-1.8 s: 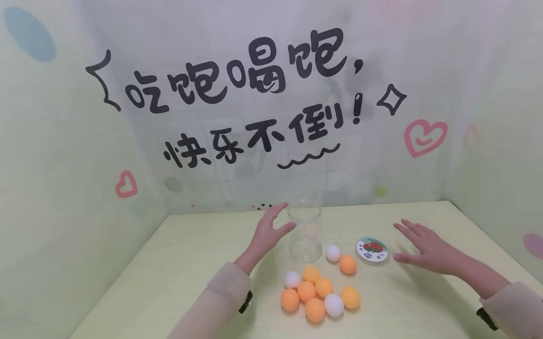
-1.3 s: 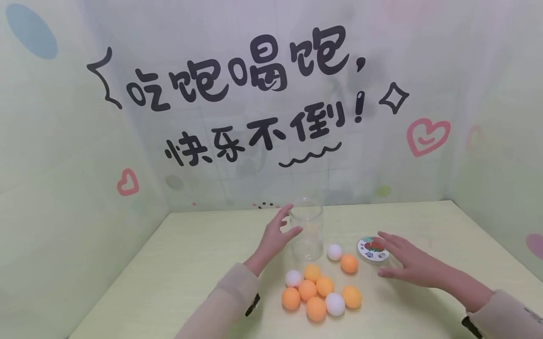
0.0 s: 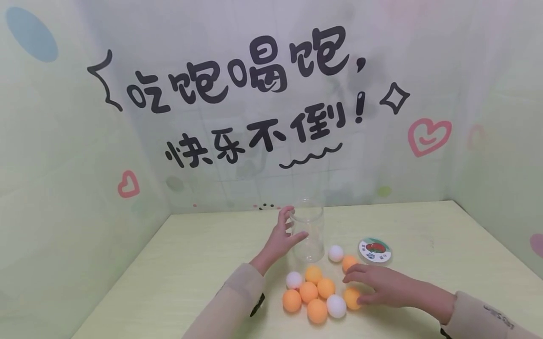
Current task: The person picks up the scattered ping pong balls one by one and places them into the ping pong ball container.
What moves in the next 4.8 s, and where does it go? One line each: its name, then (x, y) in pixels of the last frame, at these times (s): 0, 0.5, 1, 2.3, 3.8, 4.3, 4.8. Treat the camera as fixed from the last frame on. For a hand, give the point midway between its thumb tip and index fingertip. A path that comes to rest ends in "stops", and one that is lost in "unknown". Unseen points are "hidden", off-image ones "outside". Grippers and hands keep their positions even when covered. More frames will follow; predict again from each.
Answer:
yellow-orange ping pong ball: (353, 299) (353, 299) (356, 290) (336, 211) (313, 245) stops
right hand: (342, 292) (344, 299) (346, 291) (326, 213) (302, 207) (310, 203) (330, 240)

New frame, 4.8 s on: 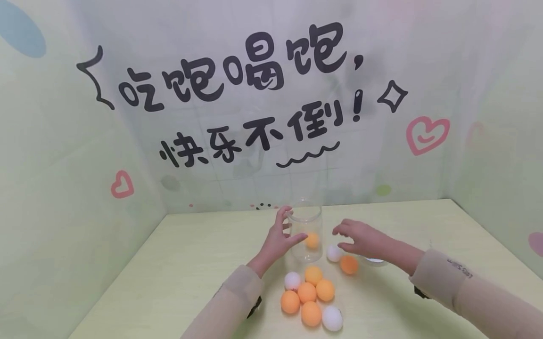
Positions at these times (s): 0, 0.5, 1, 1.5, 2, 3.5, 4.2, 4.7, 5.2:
orange ping pong ball: (350, 265) (348, 265) (349, 268) (351, 270) (350, 269) (338, 208) (313, 203) (306, 207) (302, 208)
right hand: (328, 240) (338, 264) (338, 269) (342, 271) (342, 269) (327, 210) (302, 204) (296, 208) (291, 210)

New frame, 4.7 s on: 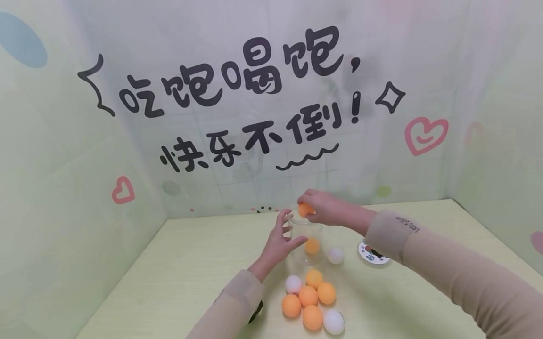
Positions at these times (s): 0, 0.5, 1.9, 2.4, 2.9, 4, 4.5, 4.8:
orange ping pong ball: (305, 209) (301, 210) (301, 248) stops
white ping pong ball: (335, 255) (335, 255) (333, 255) (335, 256) (337, 251) (336, 206) (325, 195) (315, 197)
right hand: (295, 211) (291, 212) (324, 251) (326, 257) (328, 252) (325, 209) (314, 196) (305, 199)

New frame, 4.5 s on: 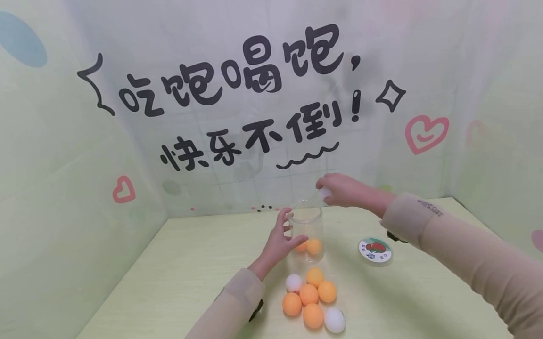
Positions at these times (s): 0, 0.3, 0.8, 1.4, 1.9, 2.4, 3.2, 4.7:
white ping pong ball: (325, 194) (315, 196) (305, 203) (303, 207) (309, 232) stops
white ping pong ball: (334, 320) (334, 320) (334, 320) (334, 320) (334, 320) (334, 320) (334, 320) (343, 294)
right hand: (314, 195) (305, 198) (296, 204) (295, 209) (294, 207) (297, 198) (313, 295) (335, 297)

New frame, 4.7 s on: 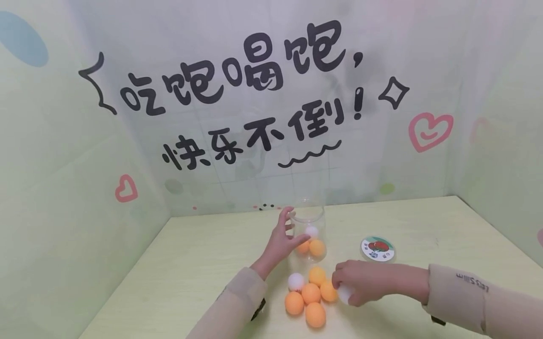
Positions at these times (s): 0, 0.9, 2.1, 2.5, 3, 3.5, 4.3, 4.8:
white ping pong ball: (345, 294) (323, 223) (304, 195) (303, 201) (303, 206) (305, 203) (308, 242) (308, 242)
yellow-orange ping pong ball: (328, 291) (328, 291) (328, 291) (328, 291) (328, 291) (328, 291) (334, 295) (338, 297)
right hand: (337, 296) (315, 226) (295, 197) (295, 203) stops

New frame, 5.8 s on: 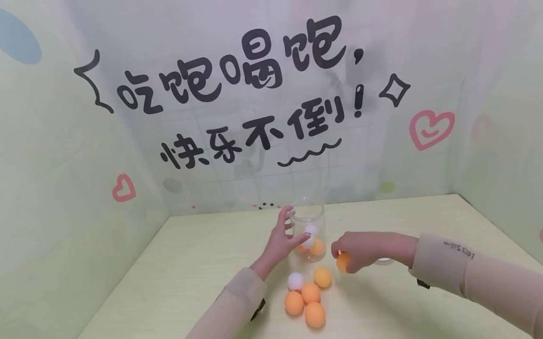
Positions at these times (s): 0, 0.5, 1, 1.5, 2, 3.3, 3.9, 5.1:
yellow-orange ping pong ball: (344, 263) (343, 237) (340, 215) (333, 200) (323, 193) (302, 226) stops
right hand: (336, 264) (336, 239) (331, 218) (324, 203) (314, 195) (298, 203) (303, 205) (320, 285)

